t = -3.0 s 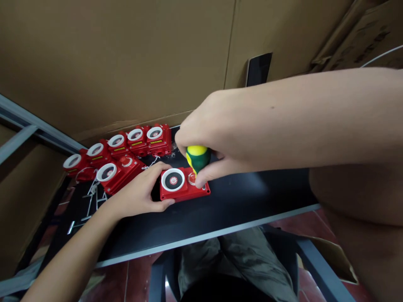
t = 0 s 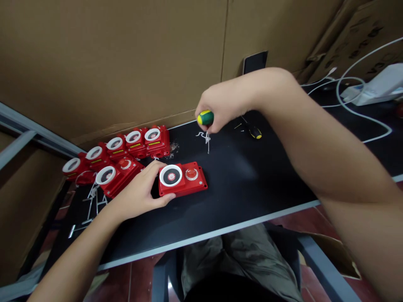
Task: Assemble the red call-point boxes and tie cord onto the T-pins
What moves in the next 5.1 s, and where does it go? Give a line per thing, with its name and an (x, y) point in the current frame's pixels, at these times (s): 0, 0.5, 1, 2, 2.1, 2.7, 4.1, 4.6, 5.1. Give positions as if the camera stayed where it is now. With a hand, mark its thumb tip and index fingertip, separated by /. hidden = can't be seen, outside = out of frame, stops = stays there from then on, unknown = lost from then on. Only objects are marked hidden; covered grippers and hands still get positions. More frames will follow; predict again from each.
green and yellow screwdriver: (207, 118) (193, 151) (191, 153) (197, 131) (195, 126) (180, 129) (188, 130) stops
right hand: (211, 133)/(209, 130) (197, 165)/(205, 155) (198, 167)/(204, 156) (178, 144)/(195, 138) (175, 139)/(195, 131) (158, 141)/(185, 133) (189, 136)/(186, 127) (161, 136)/(168, 115) (191, 127)/(171, 125)

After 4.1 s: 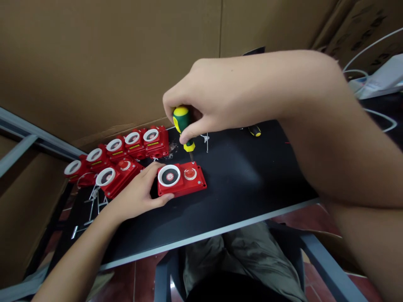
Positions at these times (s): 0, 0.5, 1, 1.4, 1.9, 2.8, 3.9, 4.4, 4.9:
right hand: (185, 136)/(182, 126) (156, 137)/(163, 115) (187, 127)/(167, 125) (181, 124)/(174, 117) (168, 134)/(164, 124) (173, 133)/(192, 124) (195, 122)/(183, 120) (172, 134)/(195, 115) (181, 135)/(179, 134)

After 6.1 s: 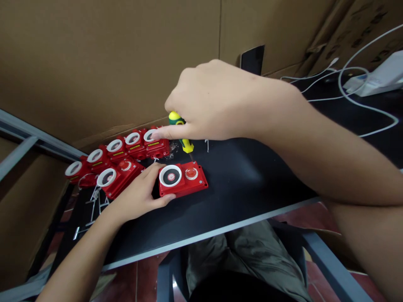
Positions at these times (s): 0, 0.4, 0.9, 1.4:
right hand: (155, 134)/(182, 122) (190, 138)/(173, 134) (191, 126)/(182, 126) (181, 138)/(190, 115)

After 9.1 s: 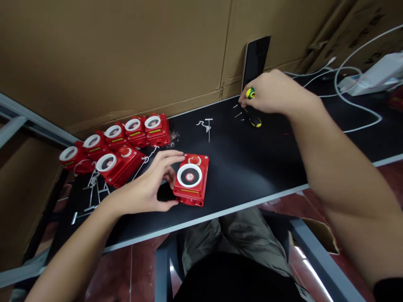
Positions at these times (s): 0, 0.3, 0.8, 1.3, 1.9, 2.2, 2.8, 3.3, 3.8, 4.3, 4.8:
red call-point box: (191, 180) (193, 182) (184, 176) (183, 173) (181, 167) (181, 167) (179, 164) stops
green and yellow screwdriver: (251, 94) (230, 168) (207, 166) (244, 98) (241, 101) (239, 96) (207, 154) (213, 156) (216, 125) (207, 150) (222, 121)
small silver screw: (235, 107) (235, 107) (235, 107) (235, 107) (235, 107) (229, 102) hidden hidden (194, 130) (193, 149) (192, 162)
left hand: (179, 197)/(187, 161) (178, 187)/(188, 168) (182, 190)/(173, 161) (180, 186)/(180, 158) (185, 181)/(176, 159) (186, 181)/(176, 161) (185, 177)/(172, 159) (186, 176)/(174, 153) (181, 170)/(174, 150) (178, 166)/(171, 148) (180, 169)/(176, 149)
right hand: (241, 99)/(242, 105) (232, 174)/(214, 188) (204, 169)/(180, 167) (240, 103)/(234, 105) (237, 107)/(238, 106) (231, 107)/(229, 106) (195, 163)/(195, 165) (199, 164)/(196, 169) (196, 138)/(197, 139) (200, 164)/(189, 157) (198, 124)/(198, 125)

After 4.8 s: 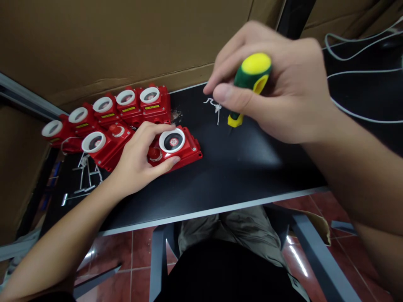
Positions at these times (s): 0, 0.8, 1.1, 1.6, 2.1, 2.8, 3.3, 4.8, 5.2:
green and yellow screwdriver: (247, 91) (244, 89) (236, 97) (201, 99) (197, 78) (193, 86) hidden (192, 91) (183, 101)
left hand: (180, 156)/(176, 131) (179, 158)/(177, 134) (179, 158)/(177, 135) (180, 159)/(176, 137) (181, 160)/(175, 139) (181, 159)/(172, 139) (180, 159)/(172, 139) (175, 157)/(175, 135) (175, 156)/(177, 133)
right hand: (208, 93)/(207, 97) (215, 51)/(231, 88) (197, 89)/(218, 96) (163, 124)/(190, 102) (136, 83)/(178, 81) (148, 92)/(178, 91) unknown

